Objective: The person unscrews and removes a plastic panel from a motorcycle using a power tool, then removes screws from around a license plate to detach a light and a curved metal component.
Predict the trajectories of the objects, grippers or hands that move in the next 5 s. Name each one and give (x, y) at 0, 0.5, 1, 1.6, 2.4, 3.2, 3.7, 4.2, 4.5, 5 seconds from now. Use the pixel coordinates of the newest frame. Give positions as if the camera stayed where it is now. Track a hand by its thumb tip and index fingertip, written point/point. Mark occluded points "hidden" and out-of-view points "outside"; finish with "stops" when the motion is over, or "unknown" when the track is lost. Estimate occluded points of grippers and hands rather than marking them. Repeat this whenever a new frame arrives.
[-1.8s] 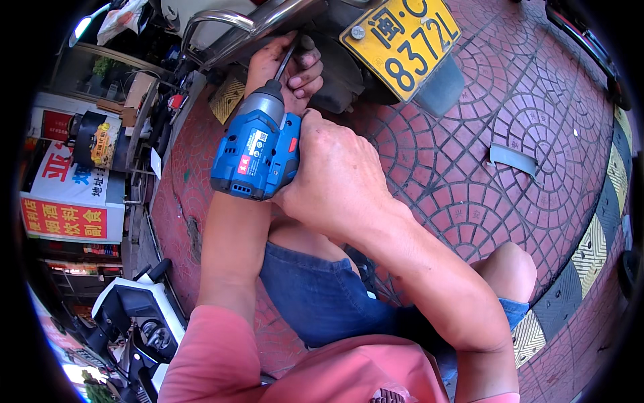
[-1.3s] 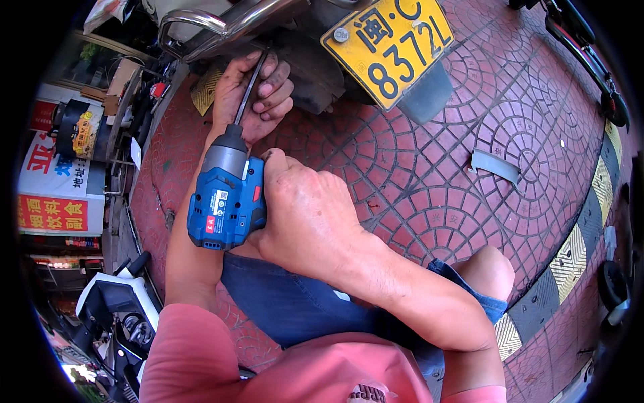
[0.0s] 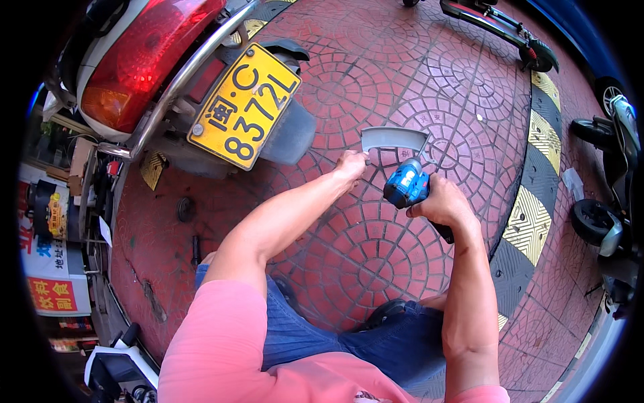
blue cordless impact driver: (410, 187) (345, 224) (333, 237) stops
curved gray plastic panel: (394, 139) (333, 119) (278, 138) (306, 158) outside (203, 38) (204, 42) (195, 48) (198, 47) (203, 49)
left hand: (364, 155)/(365, 163) (312, 163)/(309, 180) (249, 173)/(249, 197) (262, 171)/(249, 195) (198, 133)/(213, 140) (158, 125)/(173, 130) (179, 117)/(190, 118) (170, 122)/(183, 122) (152, 124)/(169, 117) (159, 125)/(181, 118)
right hand: (412, 214)/(430, 192) (361, 233)/(378, 216) (358, 208)/(376, 198) (305, 203)/(301, 73) (179, 23)/(125, 3) (177, 59)/(158, 23) (165, 63)/(170, 28) (146, 83)/(140, 59) (142, 87)/(138, 61) (145, 85)/(145, 63)

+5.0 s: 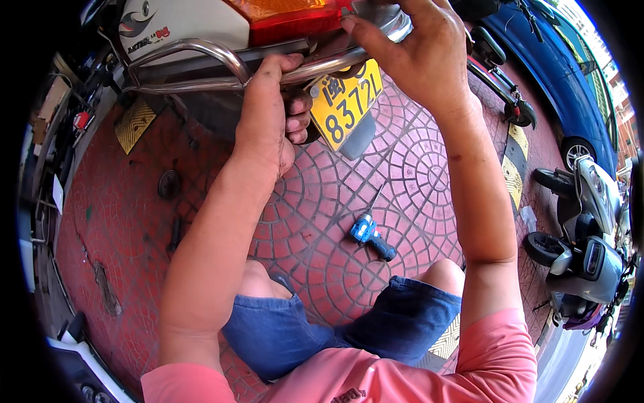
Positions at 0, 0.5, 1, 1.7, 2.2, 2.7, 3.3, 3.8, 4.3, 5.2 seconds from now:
curved gray plastic panel: (367, 22) (351, 39) (366, 22) (350, 37) (346, 40) (348, 36) (346, 34) (343, 40) (342, 33) (345, 34)
left hand: (291, 60)/(309, 69) (284, 58)/(318, 70) (276, 54)/(320, 63) (267, 57)/(300, 70) (276, 56)/(304, 71) (275, 54)/(305, 70) (317, 72)/(307, 64) (324, 72)/(320, 68) (316, 68)/(312, 72) (316, 67)/(308, 79)
right hand: (364, 17)/(387, 2) (382, 51)/(390, 21) (377, 43)/(360, 41) (363, 56)/(347, 49) (379, 45)/(353, 39) (375, 44)/(350, 33) (370, 40)/(349, 40) (358, 46)/(347, 46) (356, 36)/(344, 46) (351, 43)/(339, 48)

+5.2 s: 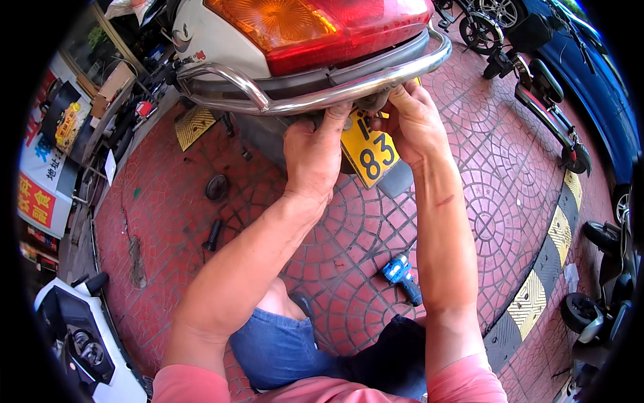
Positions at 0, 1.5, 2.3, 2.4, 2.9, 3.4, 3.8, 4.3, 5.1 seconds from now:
curved gray plastic panel: (378, 64) (379, 69) (380, 63) (378, 62) (374, 61) (369, 59) (328, 78) (350, 83) (385, 57)
left hand: (344, 100)/(344, 111) (329, 96)/(336, 102) (340, 97)/(340, 102) (337, 97)/(339, 101) (323, 96)/(325, 97) (317, 90)/(329, 103) (322, 93)/(327, 100) (283, 100)/(274, 125) (292, 74)/(315, 102)
right hand: (384, 75)/(374, 80) (408, 79)/(392, 70) (375, 81)/(368, 82) (373, 83)/(366, 83) (376, 69)/(366, 71) (397, 42)/(366, 62) (397, 50)/(390, 58) (380, 76)/(396, 48) (405, 72)/(401, 53)

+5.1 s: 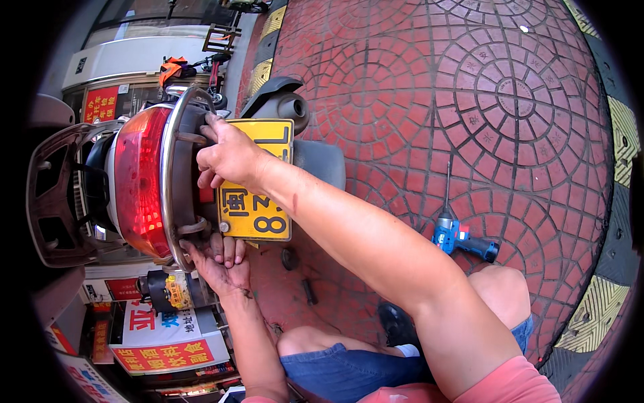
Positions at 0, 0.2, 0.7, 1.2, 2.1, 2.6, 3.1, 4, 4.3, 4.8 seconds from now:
blue cordless impact driver: (455, 237) (455, 237) (455, 237) (456, 231) (366, 279) (372, 260) (317, 265) (307, 236) (304, 232) (303, 230)
curved gray plastic panel: (184, 176) (184, 174) (189, 234) stops
left hand: (180, 241)/(205, 231) (181, 242)/(204, 227) (235, 241)/(252, 244) (343, 240)/(351, 235) (292, 229)/(299, 238) (275, 234)/(283, 242) (221, 235)/(228, 236) (213, 236)/(222, 238) stops
right hand: (201, 160)/(213, 117) (198, 174)/(205, 132) (254, 74)/(265, 61) (473, 248)/(482, 220) (374, 294)/(375, 274) (365, 277)/(378, 266) (292, 274)/(307, 276) (280, 257)/(290, 259) (280, 251)/(288, 256) (280, 248)/(288, 254)

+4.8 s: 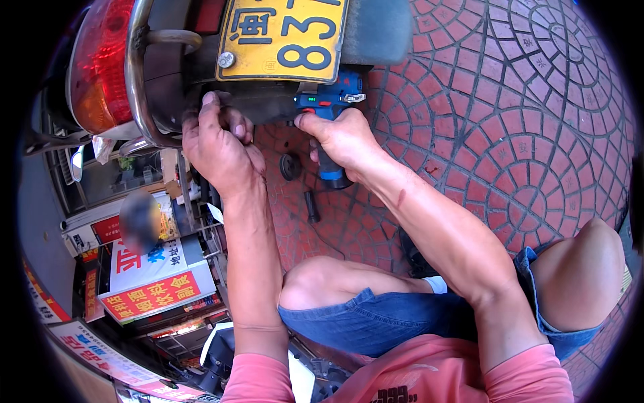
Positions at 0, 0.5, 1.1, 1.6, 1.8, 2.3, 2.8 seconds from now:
blue cordless impact driver: (329, 106) (370, 130) (473, 130) (548, 153) (535, 145) (552, 125) (537, 95)
left hand: (208, 95)/(215, 100) (283, 141)/(283, 129) (403, 139)/(410, 137) (403, 47)/(420, 37) (382, 45)/(399, 34) (400, 27)/(401, 17) outside
right hand: (299, 122)/(307, 133) (342, 134)/(350, 144) (445, 136)/(460, 144) (520, 152)/(527, 164) (506, 144)/(515, 158) (516, 123)/(528, 136) (515, 89)/(522, 118)

